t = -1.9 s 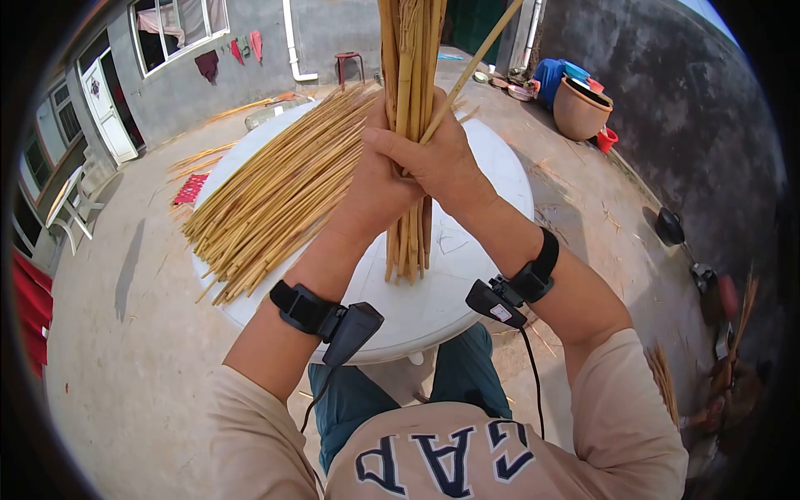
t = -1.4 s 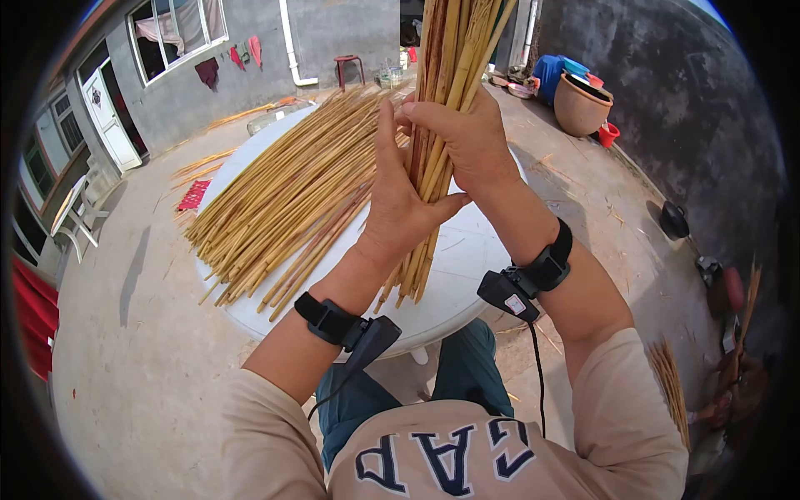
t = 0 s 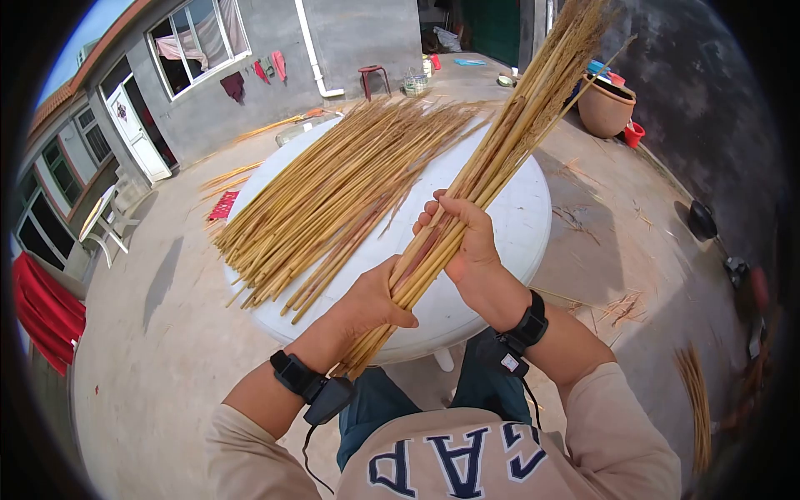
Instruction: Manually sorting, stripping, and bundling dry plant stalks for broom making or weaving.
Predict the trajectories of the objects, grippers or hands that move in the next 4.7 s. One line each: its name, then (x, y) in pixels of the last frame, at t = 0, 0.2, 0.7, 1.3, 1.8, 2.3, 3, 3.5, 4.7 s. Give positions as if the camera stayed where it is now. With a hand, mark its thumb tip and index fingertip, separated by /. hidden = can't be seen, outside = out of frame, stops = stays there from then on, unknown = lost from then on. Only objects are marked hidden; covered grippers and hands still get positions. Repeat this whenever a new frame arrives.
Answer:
thick bundle of dry stalks: (481, 181) (467, 174) (296, 138) (254, 150) (308, 164) (310, 158) (312, 159) (318, 157) hidden
large pile of dry stalks: (331, 197) (331, 197) (331, 197) (331, 197) (313, 165) (346, 188) (368, 205) stops
left hand: (416, 324)/(417, 271) (409, 326)/(407, 270) (283, 285)/(279, 239) (223, 226)/(217, 209) (247, 234)/(253, 217) (251, 231)/(253, 204) (266, 212)/(254, 191) (305, 234)/(307, 195) (391, 331)/(409, 293)
right hand: (442, 198)/(439, 196) (436, 186)/(423, 189) (409, 259)/(406, 232) (449, 298)/(445, 278) (451, 298)/(447, 279) (449, 296)/(445, 277) (446, 293)/(443, 274) (448, 293)/(445, 280) (435, 260)/(433, 271)

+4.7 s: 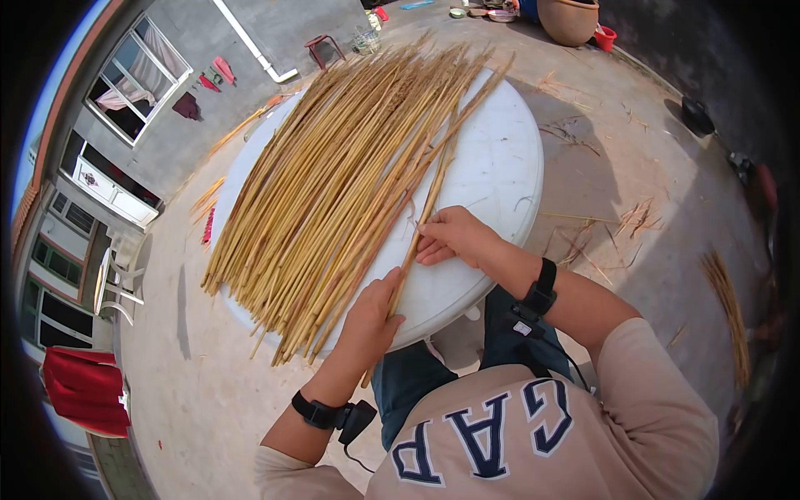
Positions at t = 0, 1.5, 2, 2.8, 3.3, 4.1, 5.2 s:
small bundle of reddish stalks: (428, 210) (438, 198) (442, 196) (446, 198) (444, 203) (442, 202) (400, 190)
left hand: (391, 316)/(399, 271) (389, 299)/(399, 273) (378, 284)/(386, 257) (376, 285)/(384, 262) (370, 282)/(377, 259) (363, 274)/(364, 256) (354, 260)/(350, 248)
right hand: (419, 225)/(421, 236) (426, 246)/(419, 237) (419, 259)/(415, 249) (421, 258)/(419, 244) unknown

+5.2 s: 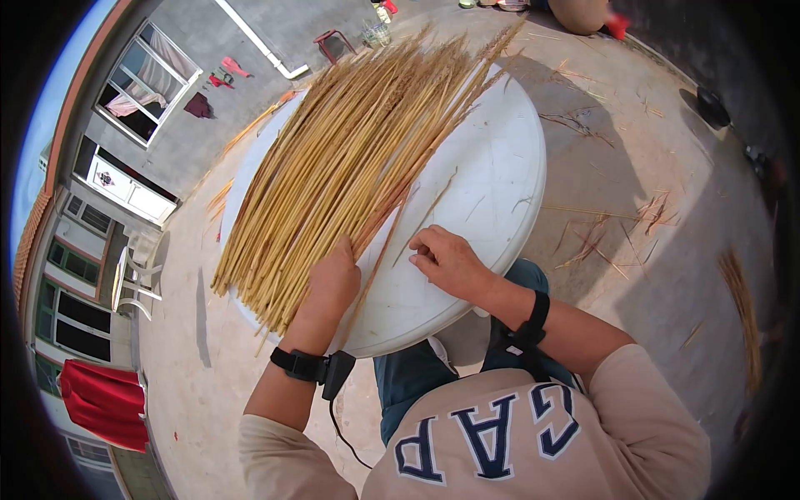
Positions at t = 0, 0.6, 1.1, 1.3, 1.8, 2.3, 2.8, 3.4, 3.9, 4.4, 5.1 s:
small bundle of reddish stalks: (394, 194) (312, 105) (351, 62) (330, 70) (345, 62) (374, 37) (338, 33) (273, 149) (204, 176) (253, 178) (253, 178)
left hand: (349, 264)/(345, 252) (373, 197)/(369, 169) (431, 206)/(404, 163) (432, 212)/(403, 162) (453, 256)/(446, 223) (451, 232)/(412, 188) (441, 226)/(423, 209) (317, 274)/(304, 265) (214, 247)/(205, 248) (229, 231)/(226, 229) (225, 232)/(221, 231)
right hand: (414, 259)/(417, 247) (312, 138)/(327, 54) (319, 154)/(326, 125) (296, 157)/(302, 126) (312, 162)/(308, 143) (339, 156)/(338, 135) (325, 174)/(325, 165) (327, 203)/(323, 187) (441, 235)/(429, 214) (442, 236)/(431, 221) (440, 235)/(428, 221)

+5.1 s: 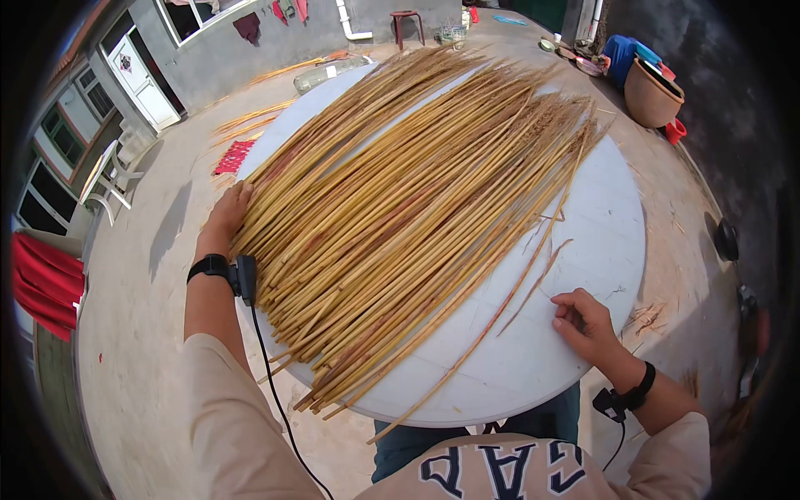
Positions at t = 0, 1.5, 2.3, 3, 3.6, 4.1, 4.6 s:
thin bunch of dry stalks: (506, 304) (507, 285) (524, 301) (511, 284) (539, 263) (543, 273) (543, 270)
left hand: (248, 185)/(240, 180) (419, 393)/(421, 388) (405, 423)/(403, 419) (482, 330)/(485, 314) (509, 252)/(501, 247) (525, 300)/(518, 298) (475, 262)/(462, 254)
right hand: (559, 322)/(556, 304) (561, 319)/(560, 303) (549, 285)/(539, 294) (548, 280)/(537, 288) (549, 284)/(539, 287) (558, 285)/(545, 286) (559, 284)/(548, 283)

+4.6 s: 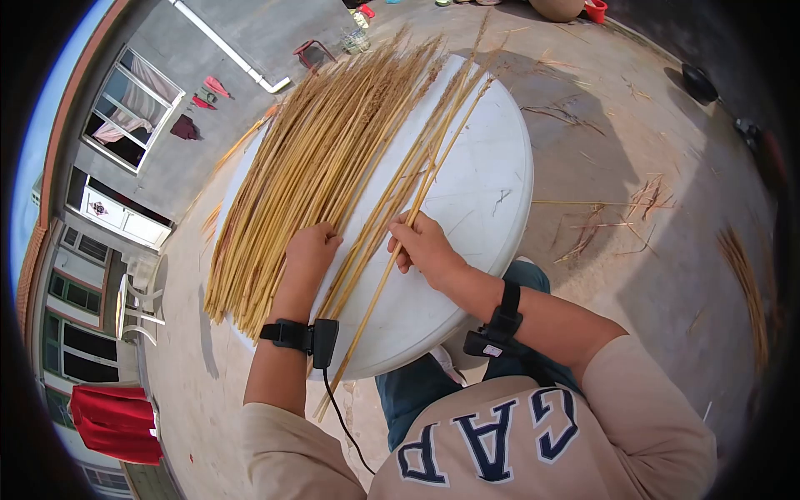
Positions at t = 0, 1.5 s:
left hand: (341, 239)/(332, 238) (353, 267)/(348, 271)

